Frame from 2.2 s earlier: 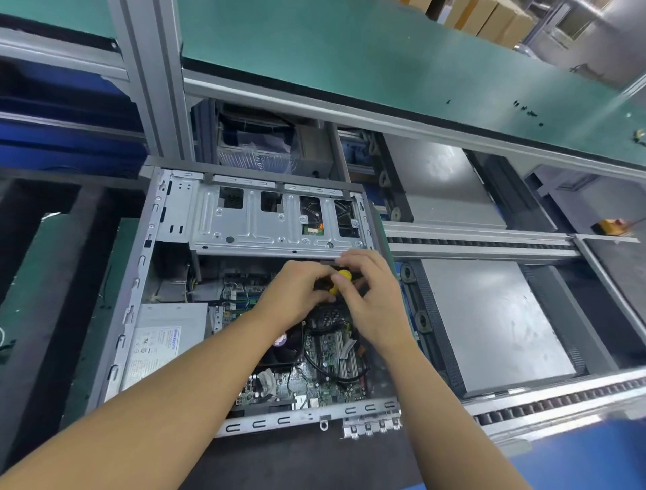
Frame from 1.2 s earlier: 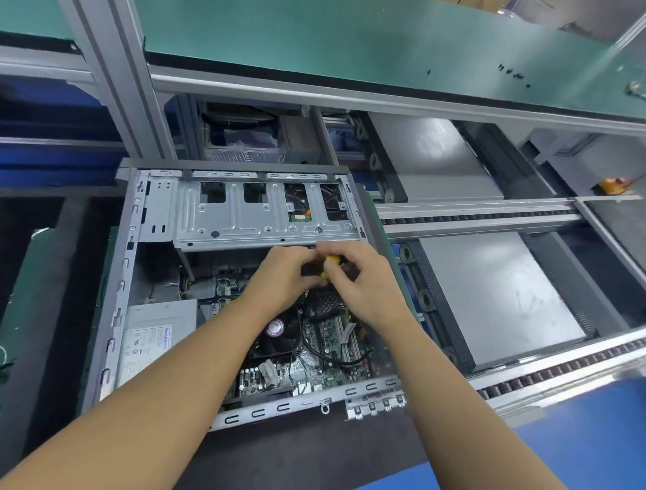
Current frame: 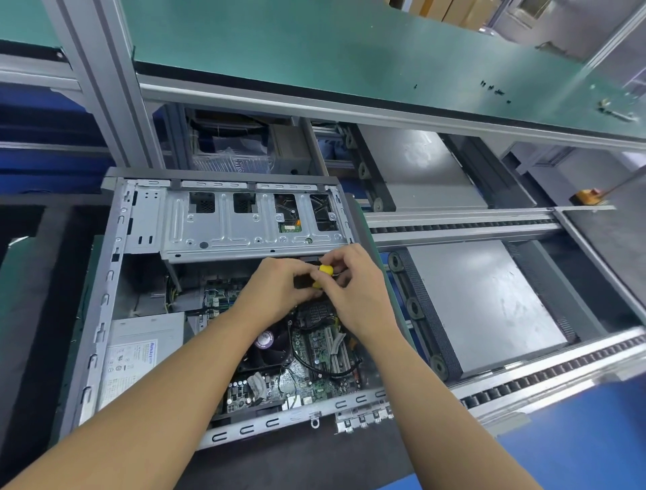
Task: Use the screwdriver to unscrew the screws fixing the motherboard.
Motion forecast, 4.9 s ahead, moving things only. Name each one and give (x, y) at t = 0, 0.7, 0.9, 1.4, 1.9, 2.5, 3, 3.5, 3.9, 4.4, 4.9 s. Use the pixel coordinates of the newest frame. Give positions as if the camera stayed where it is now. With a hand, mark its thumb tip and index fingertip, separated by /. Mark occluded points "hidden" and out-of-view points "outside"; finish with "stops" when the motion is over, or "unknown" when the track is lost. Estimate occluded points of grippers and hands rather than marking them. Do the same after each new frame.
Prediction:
right hand: (314, 272)/(321, 264) (328, 278)/(315, 264) (314, 276)/(311, 268) (319, 274)/(314, 267) (317, 276)/(313, 268) (318, 278)/(315, 271) (317, 278)/(315, 268) (324, 280)/(316, 268) (331, 284)/(315, 268) (316, 279)/(315, 269) (316, 281)/(312, 266)

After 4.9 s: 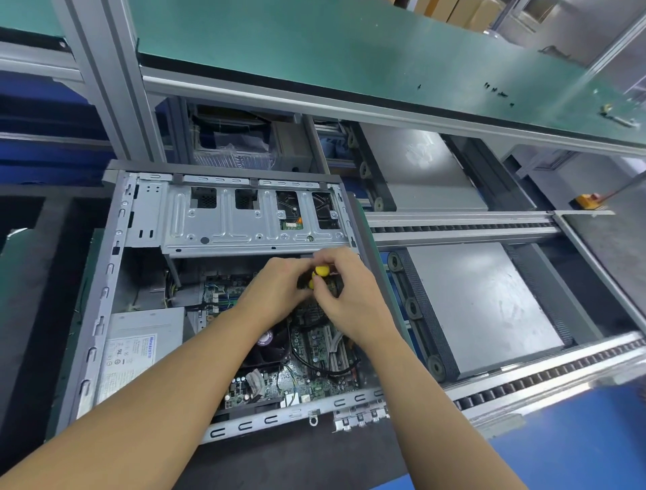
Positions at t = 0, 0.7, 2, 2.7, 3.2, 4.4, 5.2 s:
yellow and black screwdriver: (318, 277) (320, 279) (356, 265) (188, 274) (22, 314) (375, 263) (346, 277)
left hand: (313, 291)/(327, 265) (290, 287)/(315, 273) (292, 289)/(300, 291) (3, 322)/(34, 295) outside (315, 284)/(328, 282) (333, 296)/(334, 291)
right hand: (316, 279)/(313, 264) (312, 277)/(309, 264) (387, 243)/(381, 232) (224, 238)/(208, 239) (55, 260)/(48, 269) (387, 238)/(389, 235) (345, 275)/(344, 263)

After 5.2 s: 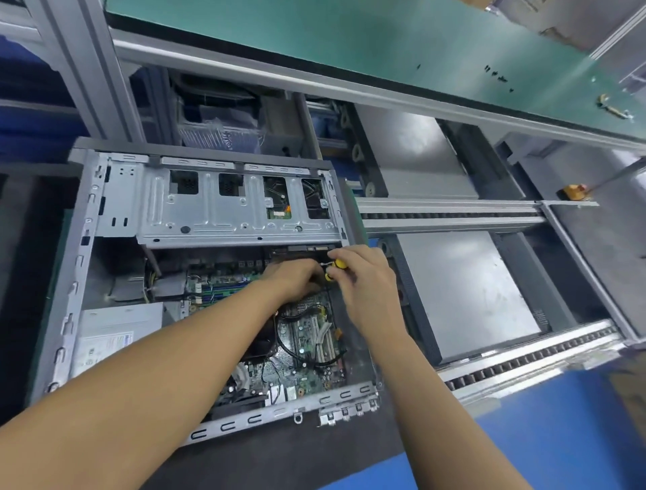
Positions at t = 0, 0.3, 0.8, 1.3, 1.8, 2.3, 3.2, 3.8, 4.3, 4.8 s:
left hand: (321, 286)/(322, 282) (321, 286)/(321, 285) (321, 285)/(312, 289) (322, 283)/(312, 288) (320, 287)/(313, 288) (319, 288)/(307, 286) (318, 286)/(311, 291) (321, 285)/(320, 289) stops

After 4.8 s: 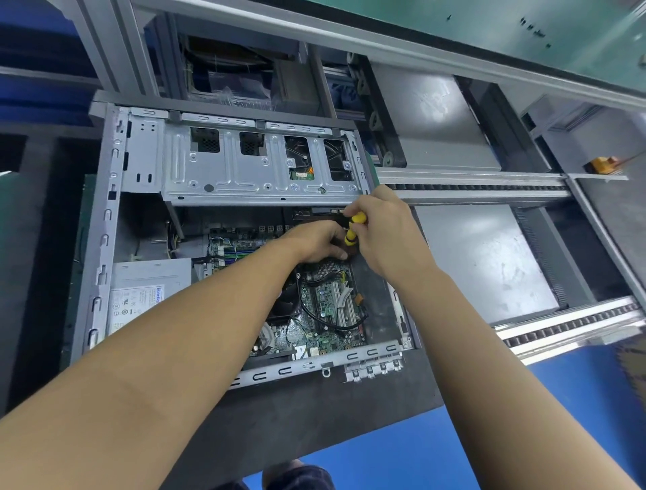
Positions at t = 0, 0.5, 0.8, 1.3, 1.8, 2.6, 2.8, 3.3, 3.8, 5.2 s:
right hand: (363, 223)/(352, 212) (359, 220)/(359, 211) (358, 225)/(353, 217) (368, 229)/(353, 224) (360, 224)/(351, 210) (373, 226)/(343, 213) (351, 213)/(354, 210) (370, 226)/(343, 216) (352, 218)/(345, 206) (362, 225)/(345, 213)

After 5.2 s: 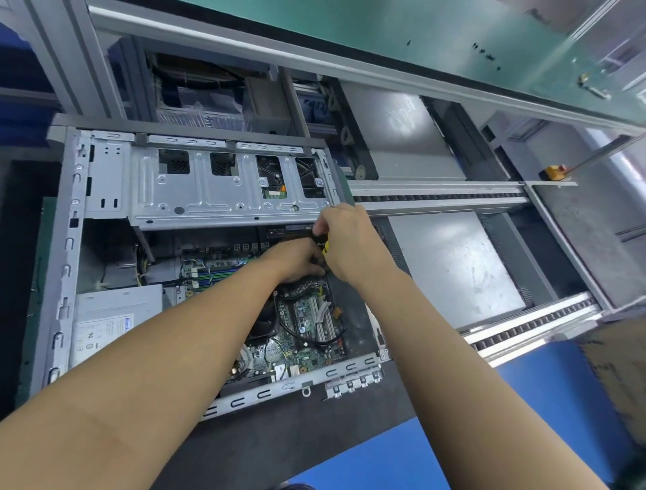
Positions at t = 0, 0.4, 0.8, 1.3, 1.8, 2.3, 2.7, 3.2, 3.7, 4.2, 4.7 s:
yellow and black screwdriver: (326, 247) (324, 240) (323, 234) (322, 248) (326, 252) (330, 243) (327, 245) (328, 246) (352, 228) (378, 225) (376, 226)
left hand: (323, 271)/(318, 270) (320, 266)/(316, 266) (320, 270)/(319, 266) (318, 270)/(316, 268) (321, 270)/(316, 264) (325, 271)/(325, 269) (327, 276)/(319, 267) (309, 262)/(320, 262) (316, 275)/(317, 271) stops
right hand: (336, 241)/(318, 230) (331, 225)/(330, 218) (327, 231)/(319, 221) (324, 231)/(326, 224) (318, 229)/(328, 225) (321, 229)/(321, 227) (330, 232)/(322, 225) (339, 242)/(318, 230) (381, 232)/(353, 210) (404, 232)/(392, 215) (400, 231)/(389, 214)

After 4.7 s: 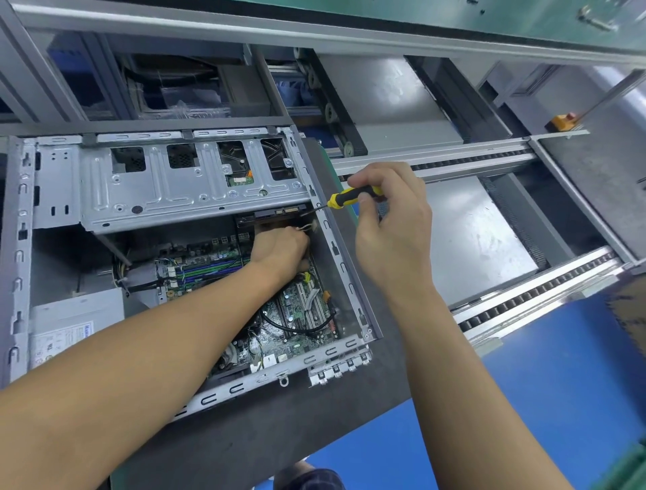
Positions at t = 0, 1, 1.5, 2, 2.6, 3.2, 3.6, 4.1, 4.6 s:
yellow and black screwdriver: (341, 199) (308, 231) (308, 233) (306, 234) (305, 236) (302, 232) stops
left hand: (300, 259)/(292, 256) (299, 255)/(303, 257) (301, 254)/(307, 255) (298, 256)/(296, 259) (303, 258)/(291, 254) (303, 258)/(290, 253) (302, 254)/(299, 244) (305, 259)/(303, 239) (306, 262)/(303, 249)
right hand: (368, 202)/(352, 184) (320, 227)/(299, 212) (318, 227)/(301, 215) (302, 224)/(300, 210) (293, 212)/(320, 205) (315, 219)/(298, 216) (281, 210)/(296, 204) (300, 220)/(302, 207) (295, 205)/(311, 197)

